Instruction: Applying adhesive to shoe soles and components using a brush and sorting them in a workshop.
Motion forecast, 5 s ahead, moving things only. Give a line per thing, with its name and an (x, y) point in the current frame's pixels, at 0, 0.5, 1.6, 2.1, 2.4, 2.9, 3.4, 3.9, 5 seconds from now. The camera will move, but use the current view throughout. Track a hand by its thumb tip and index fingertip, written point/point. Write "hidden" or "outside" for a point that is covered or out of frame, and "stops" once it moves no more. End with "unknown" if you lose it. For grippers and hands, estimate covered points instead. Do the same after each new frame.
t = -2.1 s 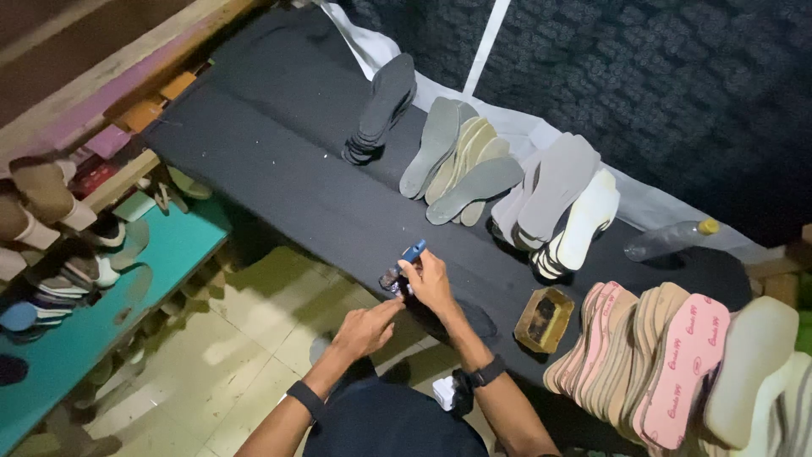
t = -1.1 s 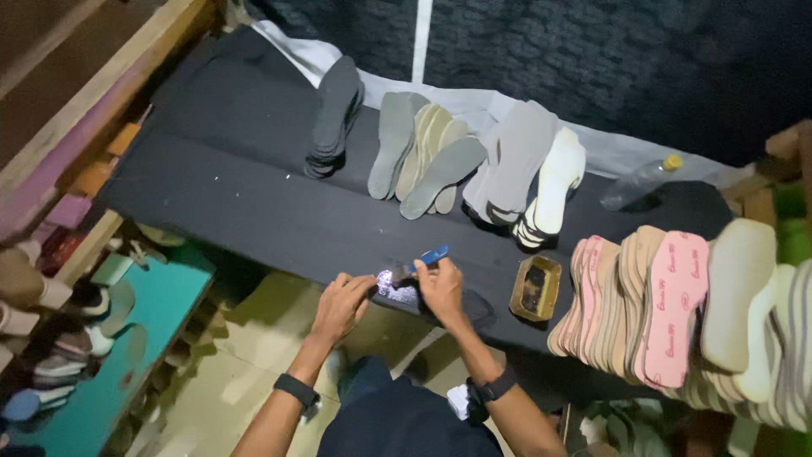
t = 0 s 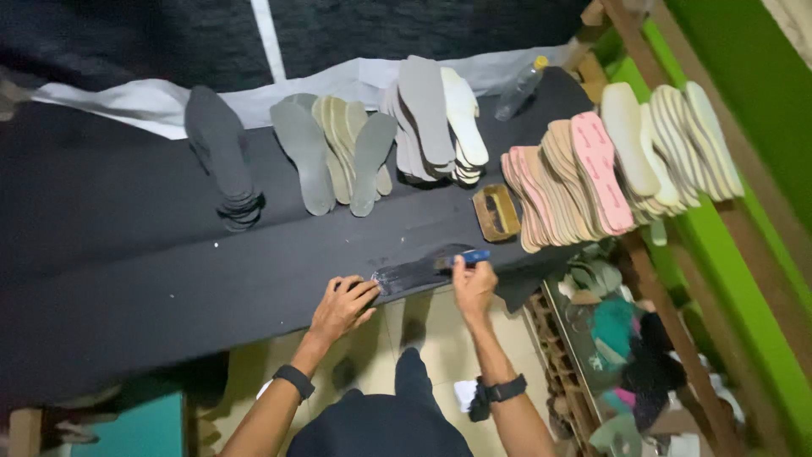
blue-handled glue brush: (463, 259) (472, 271) (485, 245) (491, 256) (489, 265) (536, 251) (541, 205) (549, 204) (533, 219)
black insole: (425, 272) (425, 272) (425, 272) (425, 272) (425, 272) (425, 272) (440, 268) (437, 266) (570, 291)
left hand: (374, 311)/(379, 287) (371, 313)/(374, 290) (382, 314)/(384, 292) (384, 313)/(384, 294) (384, 312)/(385, 292) (386, 312)/(386, 292) (444, 291)/(443, 246) (441, 286)/(437, 249) (561, 302)/(587, 276)
right hand: (458, 257)/(466, 261) (465, 267)/(472, 266) (476, 244)/(483, 248) (489, 255)/(492, 256) (494, 264)/(497, 265) (531, 252)/(534, 251) (540, 201)/(541, 208) (550, 211)/(559, 211) (604, 312)/(625, 301)

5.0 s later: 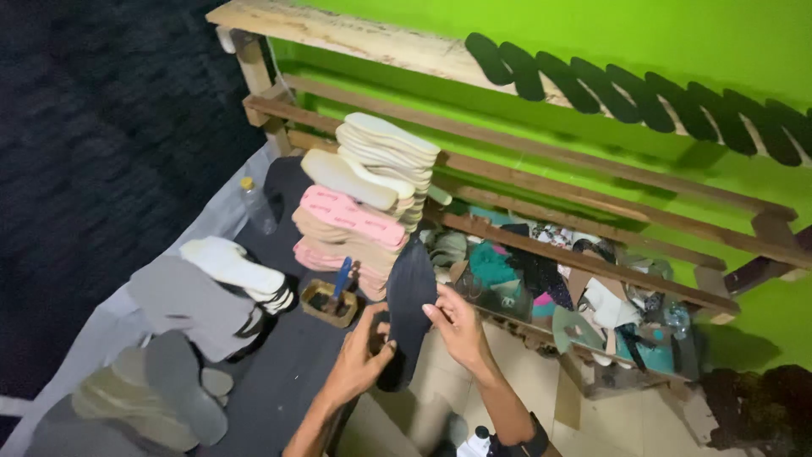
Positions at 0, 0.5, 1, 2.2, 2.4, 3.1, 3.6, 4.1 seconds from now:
black insole: (406, 311) (485, 190) (486, 102) (468, 51) (467, 46) (466, 49) (466, 49) hidden
left hand: (390, 344)/(387, 307) (484, 216)/(473, 185) (481, 124)/(468, 97) (460, 71)/(443, 49) (463, 71)/(442, 46) (464, 63)/(443, 53) (451, 211)/(431, 205) (398, 416)/(384, 417)
right hand: (426, 310)/(432, 286) (509, 236)/(509, 203) (503, 163)/(503, 134) (475, 93)/(484, 78) (471, 87)/(475, 74) (479, 98)/(484, 68) (457, 204)/(454, 203) (421, 306)/(418, 307)

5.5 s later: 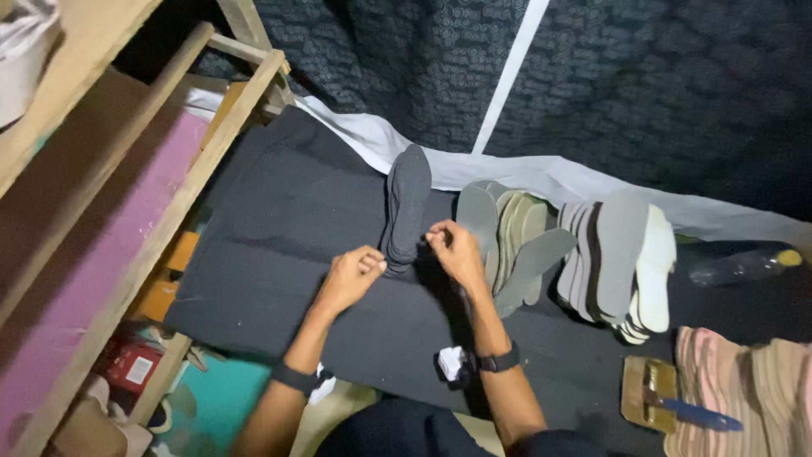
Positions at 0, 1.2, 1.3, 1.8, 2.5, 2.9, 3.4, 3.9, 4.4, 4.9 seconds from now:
blue-handled glue brush: (688, 411) (688, 411) (688, 411) (688, 411) (688, 411) (688, 411) (688, 411) (694, 385) (707, 385) (703, 381)
black insole: (407, 201) (400, 184) (402, 191) (408, 278) (480, 398) (531, 389) stops
left hand: (383, 262)/(380, 257) (399, 203)/(390, 182) (396, 205)/(394, 188) (372, 290)/(383, 271) (434, 421)/(448, 377) (520, 416)/(526, 381) (535, 414)/(532, 375) (535, 416)/(528, 381) (530, 417)/(522, 382) (535, 418)/(529, 384)
right hand: (430, 235)/(436, 231) (408, 187)/(425, 169) (409, 191)/(427, 176) (449, 253)/(454, 252) (528, 421)/(534, 399) (596, 426)/(604, 401) (643, 422)/(652, 408) (700, 394)/(720, 393) (727, 385)/(739, 386) (720, 384)/(730, 384)

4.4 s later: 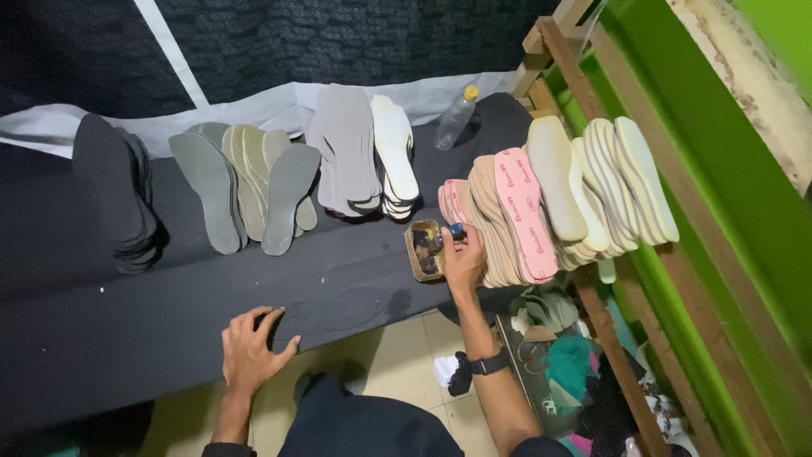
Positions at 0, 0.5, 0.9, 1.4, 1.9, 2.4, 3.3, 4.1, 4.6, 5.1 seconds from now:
blue-handled glue brush: (445, 236) (442, 234) (451, 234) (364, 297) (366, 302) (370, 297) (373, 290) (374, 287) (365, 288) (362, 289)
left hand: (297, 340)/(280, 311) (298, 339)/(282, 311) (301, 337)/(284, 308) (289, 342)/(274, 311) (282, 349)/(268, 319) stops
right hand: (444, 229)/(457, 227) (439, 231)/(451, 228) (451, 230)/(464, 225) (353, 294)/(364, 284) (351, 307)/(361, 306) (354, 302)/(366, 305) (357, 294)/(370, 295) (363, 290)/(376, 291) (350, 293)/(363, 293) (344, 295)/(357, 297)

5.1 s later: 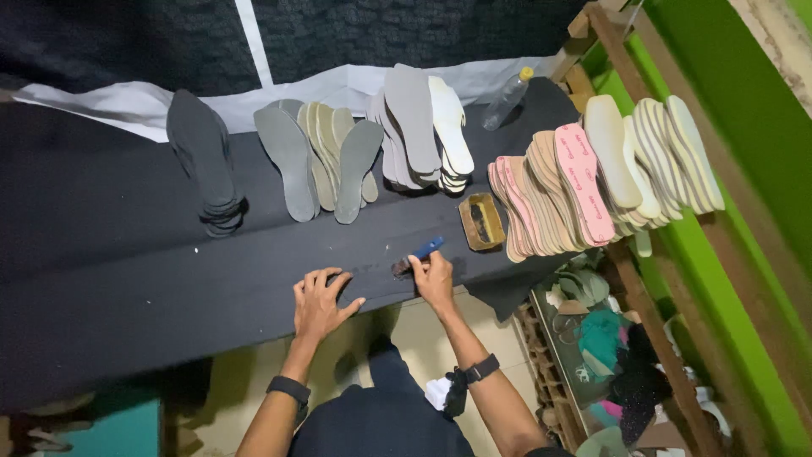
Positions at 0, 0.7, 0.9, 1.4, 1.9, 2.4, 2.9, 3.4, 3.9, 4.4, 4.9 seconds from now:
blue-handled glue brush: (419, 255) (434, 248) (461, 241) (469, 245) (444, 259) (426, 268) (435, 268) (455, 263) (466, 260) (465, 254) (461, 254)
right hand: (411, 257)/(421, 259) (430, 246)/(441, 248) (456, 240)/(464, 246) (461, 245)/(471, 249) (438, 259)/(448, 262) (418, 271)/(425, 271) (428, 270)/(437, 271) (449, 264)/(459, 267) (459, 260)/(468, 267) (457, 256)/(467, 259) (450, 256)/(461, 259)

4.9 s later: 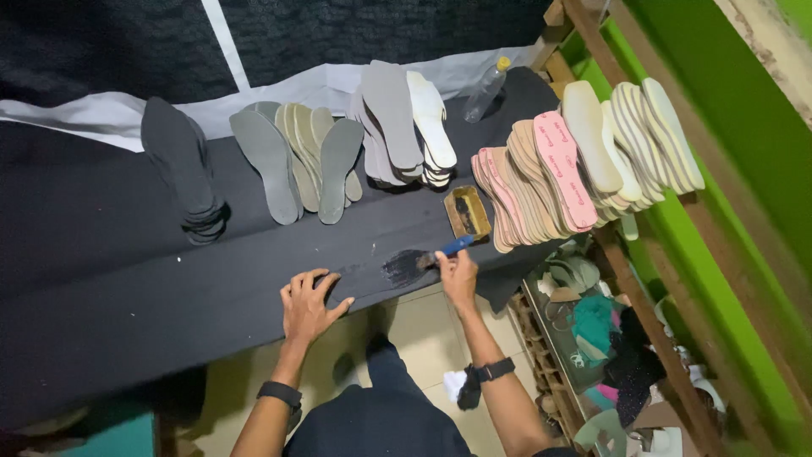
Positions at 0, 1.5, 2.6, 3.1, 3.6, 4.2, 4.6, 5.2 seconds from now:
blue-handled glue brush: (448, 250) (413, 258) (426, 249) (430, 255) (419, 266) (421, 271) (385, 273) (383, 270)
right hand: (438, 253)/(449, 255) (407, 259)/(417, 259) (418, 250)/(428, 257) (422, 257)/(432, 264) (410, 267)/(420, 270) (413, 274)/(422, 277) (380, 276)/(389, 277) (379, 272)/(388, 273)

